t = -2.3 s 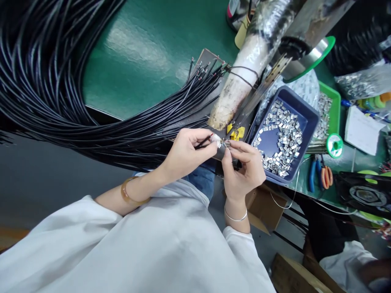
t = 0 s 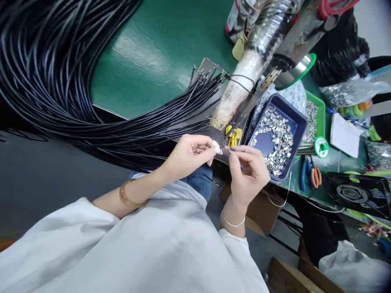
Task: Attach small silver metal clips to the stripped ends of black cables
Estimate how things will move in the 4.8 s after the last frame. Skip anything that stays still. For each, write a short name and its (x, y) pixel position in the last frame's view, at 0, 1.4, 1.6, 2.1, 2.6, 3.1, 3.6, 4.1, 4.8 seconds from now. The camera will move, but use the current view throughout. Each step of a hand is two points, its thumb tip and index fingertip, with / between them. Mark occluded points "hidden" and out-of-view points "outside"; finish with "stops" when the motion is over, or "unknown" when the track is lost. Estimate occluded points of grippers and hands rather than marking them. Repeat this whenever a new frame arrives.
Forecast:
black cable: (206, 148) (207, 159) (206, 159) (207, 161) (203, 147) (205, 144) stops
small silver metal clip: (230, 150) (224, 156) (223, 155) (224, 160) (220, 150) (224, 146) stops
thin silver solder wire: (278, 205) (279, 204) (278, 203) (276, 202) (274, 200) (275, 200) (277, 197) stops
left hand: (221, 152)/(216, 158) (219, 157)/(219, 162) (221, 159)/(219, 163) (219, 161)/(216, 169) (221, 152)/(219, 155) (219, 149)/(219, 152) (224, 146)/(223, 146) (221, 144)/(221, 147) (221, 148)/(221, 150)
right hand: (230, 154)/(231, 155) (226, 156)/(225, 157) (224, 156)/(223, 157) (226, 160)/(225, 161) (243, 159)/(241, 153) (231, 155)/(232, 155) (226, 151)/(227, 152) (225, 148)/(226, 150) (226, 152)/(228, 151)

